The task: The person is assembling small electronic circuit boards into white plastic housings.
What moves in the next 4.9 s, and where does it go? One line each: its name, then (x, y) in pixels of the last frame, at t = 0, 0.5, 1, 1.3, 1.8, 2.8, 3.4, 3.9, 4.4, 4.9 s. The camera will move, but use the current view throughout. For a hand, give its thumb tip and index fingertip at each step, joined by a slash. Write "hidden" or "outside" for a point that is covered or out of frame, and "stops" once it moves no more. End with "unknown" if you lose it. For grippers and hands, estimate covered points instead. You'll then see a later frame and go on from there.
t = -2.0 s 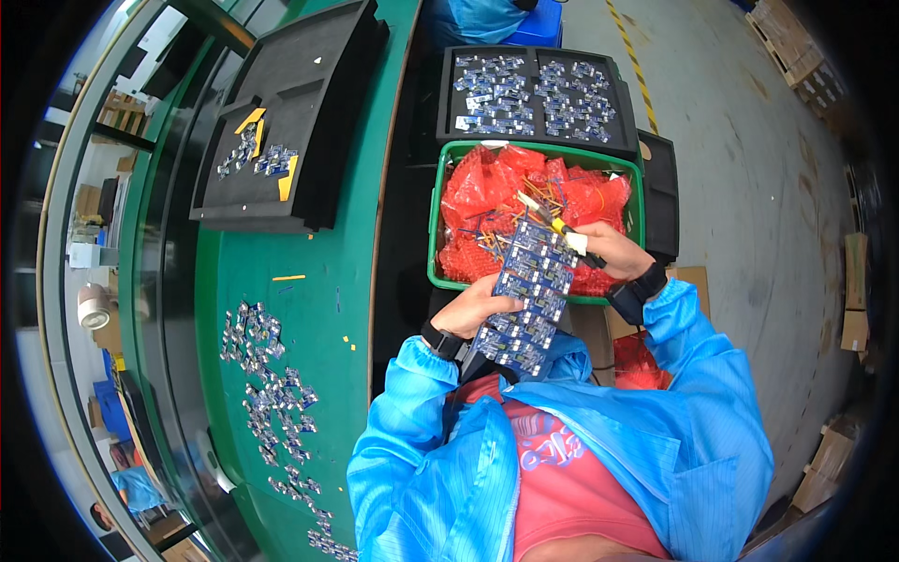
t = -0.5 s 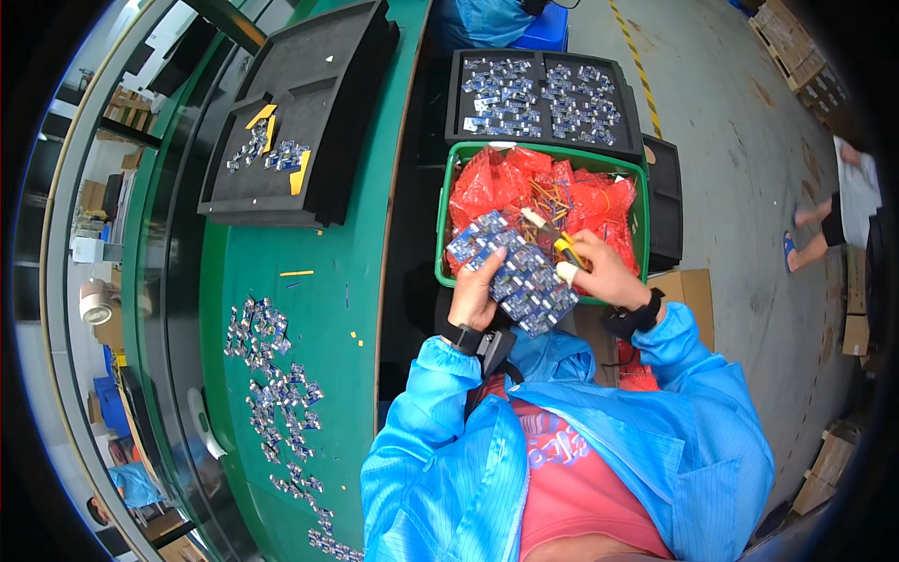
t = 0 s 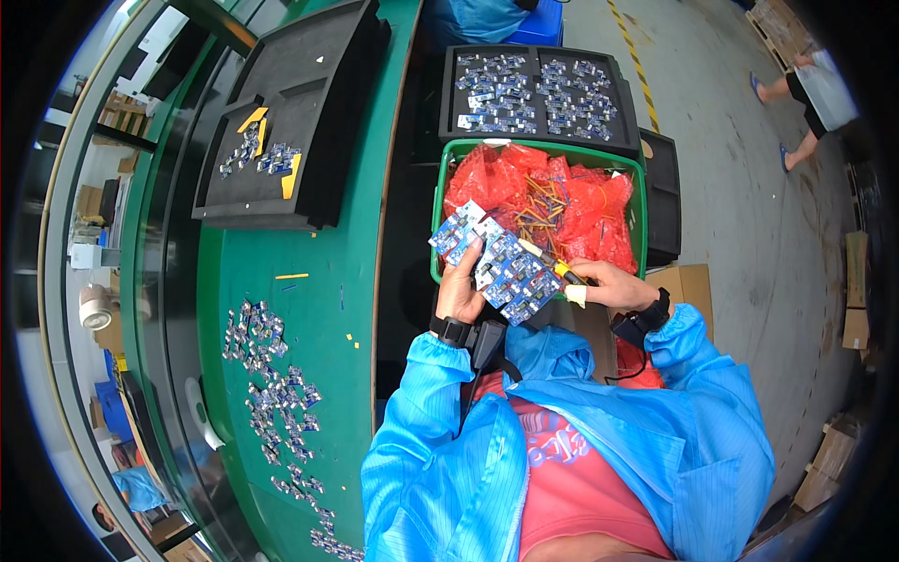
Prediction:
blue circuit board panel: (508, 274) (495, 257) (492, 257) (492, 259) (477, 287) (344, 550) stops
blue circuit board panel: (464, 236) (450, 230) (449, 228) (449, 233) (414, 268) (358, 559) outside stops
yellow-handled pliers: (558, 267) (573, 256) (569, 272) (587, 244) (594, 308) (337, 249) (306, 267) (295, 281) stops
white plastic housing: (207, 429) (207, 429) (207, 429) (207, 429) (207, 429) (207, 429) (175, 330) (261, 378) (378, 476) (364, 459)
left hand: (478, 242)/(481, 232) (461, 232)/(467, 223) (460, 232)/(466, 221) (461, 232)/(465, 223) (433, 283)/(428, 259) outside (201, 329)/(194, 332) (234, 452)/(218, 443) (352, 529)/(333, 502) (342, 514)/(315, 495)
right hand: (569, 294)/(567, 293) (578, 284)/(583, 277) (581, 301)/(585, 301) (584, 280)/(595, 262) (583, 324)/(595, 303) (359, 273)/(350, 254) (331, 279)/(319, 266) (274, 396)/(236, 399) (361, 477)/(324, 484) (265, 381)/(261, 393)

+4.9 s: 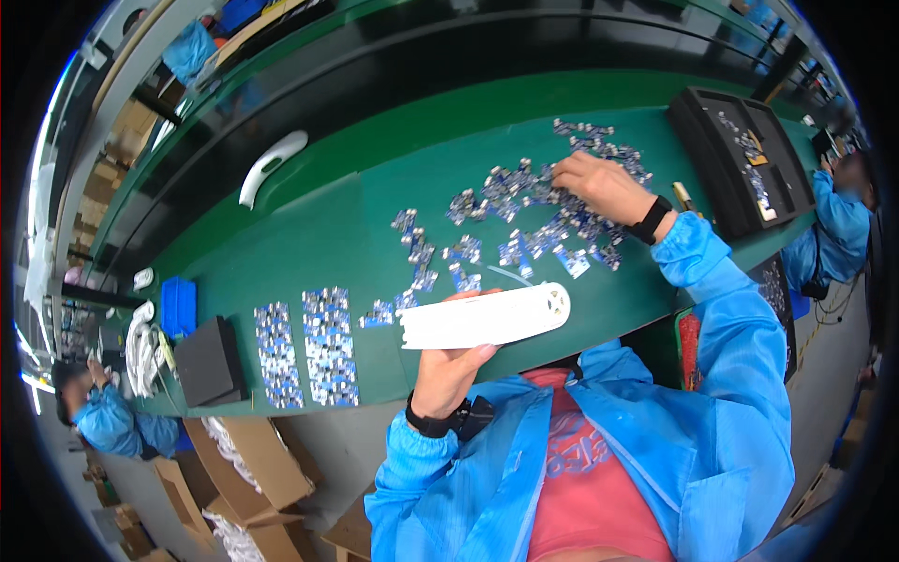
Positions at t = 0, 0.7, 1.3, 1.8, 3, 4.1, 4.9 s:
white plastic housing: (485, 318) (510, 316) (520, 315) (528, 320) (546, 260) (525, 60) (525, 60)
white plastic housing: (271, 163) (271, 163) (271, 163) (271, 163) (271, 163) (417, 100) (538, 356)
small blue circuit board: hidden (527, 308) (536, 314) (543, 321) (546, 254) (511, 54) (511, 54)
left hand: (496, 348)/(476, 292) (545, 346)/(525, 284) (549, 341)/(539, 287) (551, 345)/(544, 294) (511, 252)/(521, 233) (405, 139)/(394, 118) (461, 338)/(494, 347)
right hand: (581, 186)/(564, 182) (558, 329)/(537, 308) (557, 336)/(539, 312) (562, 338)/(544, 317) (576, 264)/(571, 244) (602, 237)/(595, 228) (582, 334)/(565, 299)

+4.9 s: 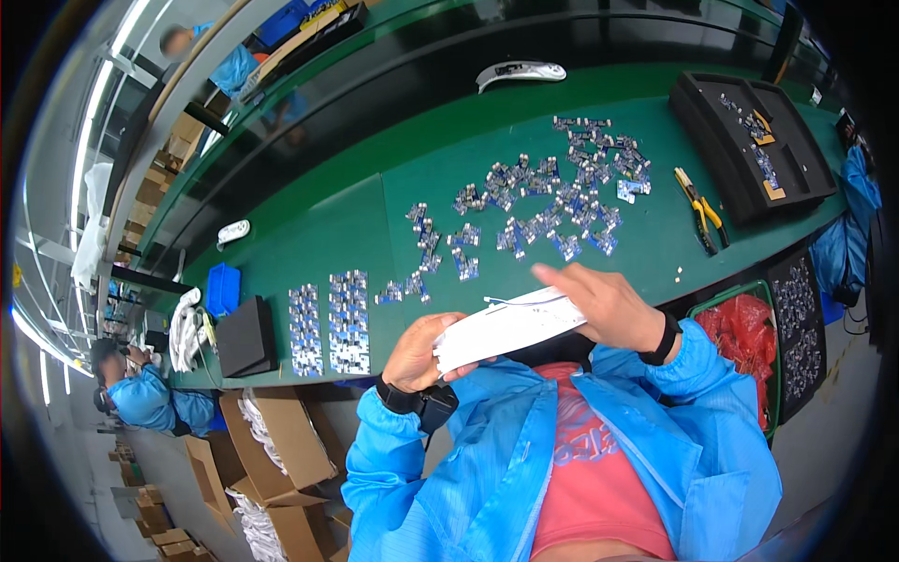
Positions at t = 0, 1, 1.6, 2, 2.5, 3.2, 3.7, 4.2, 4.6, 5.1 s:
white plastic housing: (508, 327) (360, 376) (350, 376) (453, 314) (530, 277) (506, 280) (506, 287) (526, 298) (525, 278) (526, 267)
small blue circuit board: (389, 294) (389, 294) (382, 269) (496, 321) (536, 295) (521, 294) (520, 300) (524, 300) (518, 280) (523, 269)
left hand: (449, 313)/(482, 325) (389, 384)/(390, 357) (424, 386)/(399, 346) (520, 352)/(502, 297) (562, 328)/(547, 275) (527, 311)/(531, 279) (511, 305)/(528, 279) (505, 302)/(521, 288) (500, 286)/(516, 274) (504, 281)/(520, 265)
right hand: (568, 317)/(543, 278) (431, 314)/(411, 294) (406, 263)/(396, 254) (526, 333)/(513, 312) (565, 320)/(552, 293) (552, 317)/(540, 295) (548, 319)/(537, 297) (558, 301)/(554, 291) (546, 284)/(545, 279) (549, 281)/(551, 274)

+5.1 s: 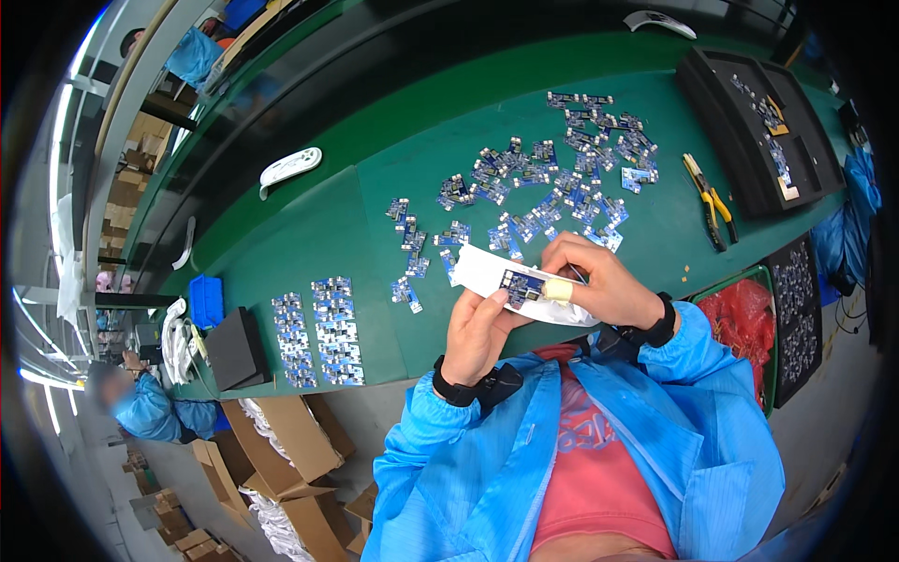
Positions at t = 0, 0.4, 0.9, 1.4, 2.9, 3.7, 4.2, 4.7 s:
white plastic housing: (525, 288) (516, 273) (523, 252) (435, 88) (590, 10) stops
white plastic housing: (289, 167) (289, 167) (289, 167) (289, 167) (441, 247) (360, 392) (348, 388) (471, 333)
small blue circuit board: (523, 288) (515, 268) (525, 231) (412, 64) (451, 32) hidden hidden hidden
small blue circuit board: (405, 294) (405, 294) (405, 294) hidden hidden (402, 291) (417, 277) (491, 325)
left hand: (500, 289)/(516, 268) (491, 275)/(506, 257) (497, 245)/(516, 226) (395, 91)/(412, 83) (431, 262)/(449, 235) (393, 383)/(382, 350) (397, 375)/(375, 334) (514, 350)/(488, 291)
right hand: (549, 289)/(551, 279) (542, 279)/(544, 267) (549, 253)/(548, 241) (598, 189)/(593, 150) (527, 285)/(501, 247) (425, 296)/(419, 283) (437, 280)/(420, 272) (523, 332)/(505, 314)

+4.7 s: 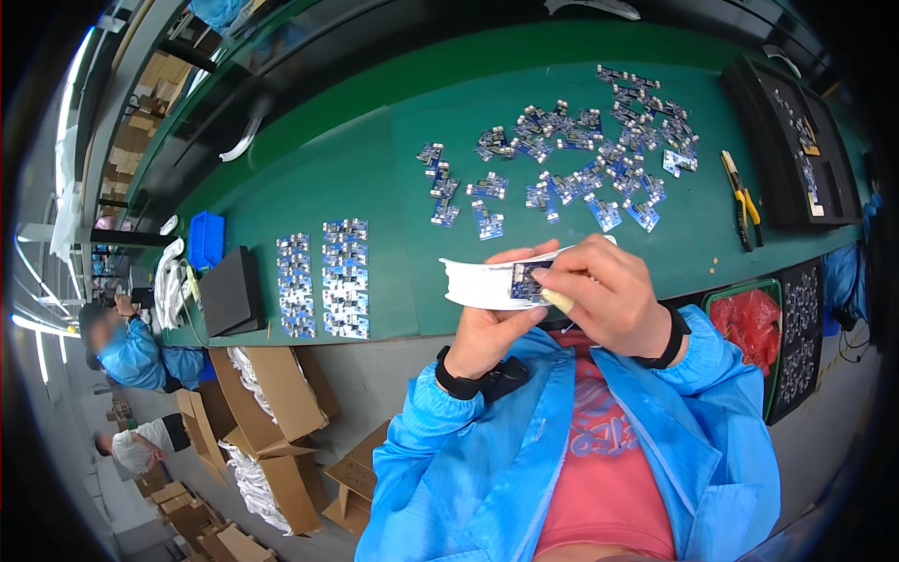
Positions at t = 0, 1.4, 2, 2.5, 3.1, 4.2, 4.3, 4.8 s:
white plastic housing: (514, 284) (525, 279) (544, 275) (438, 58) (489, 5) stops
white plastic housing: (242, 142) (242, 142) (242, 142) (242, 142) (242, 142) (462, 143) (507, 200) (519, 230)
small blue circuit board: (530, 281) (533, 283) (545, 274) (420, 51) outside stops
left hand: (545, 314)/(525, 247) (530, 291)/(537, 249) (521, 274)/(536, 251) (415, 59)/(433, 49) (400, 47)/(407, 61) (438, 179)/(440, 164) (474, 238)/(476, 215) (444, 304)/(437, 262)
right hand: (561, 293)/(549, 270) (561, 296)/(547, 276) (576, 266)/(565, 254) (625, 185)/(613, 163) (638, 189)/(625, 182) (608, 223)/(611, 188) (591, 245)/(579, 210) (598, 271)/(593, 247)

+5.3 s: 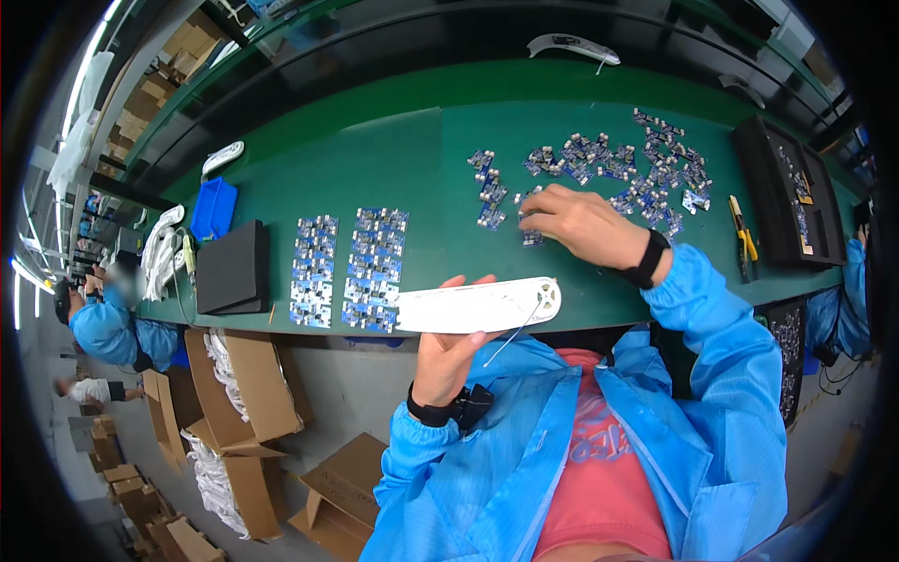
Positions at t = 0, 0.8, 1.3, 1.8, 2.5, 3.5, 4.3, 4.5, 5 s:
white plastic housing: (479, 306) (555, 293) (571, 288) (569, 290) (583, 294) (444, 62) (496, 42) stops
white plastic housing: (222, 156) (222, 156) (222, 156) (222, 156) (222, 156) (222, 156) (348, 110) (465, 188) (508, 309)
small blue circuit board: (531, 233) (570, 298) (577, 294) (578, 295) (579, 295) (429, 60) (485, 37) stops
left hand: (486, 332)/(467, 279) (579, 330)/(571, 263) (593, 324)/(588, 261) (584, 321)/(580, 278) (569, 292)/(577, 271) (408, 63)/(422, 75) (338, 113)/(342, 107) (451, 195)/(455, 176) (513, 322)/(498, 286)
right hand: (554, 231)/(535, 222) (595, 312)/(586, 290) (602, 313)/(594, 288) (596, 313)/(592, 288) (616, 292)/(608, 273) (641, 221)/(636, 215) (640, 226)/(633, 217) (611, 271)/(603, 251) (572, 314)/(552, 280)

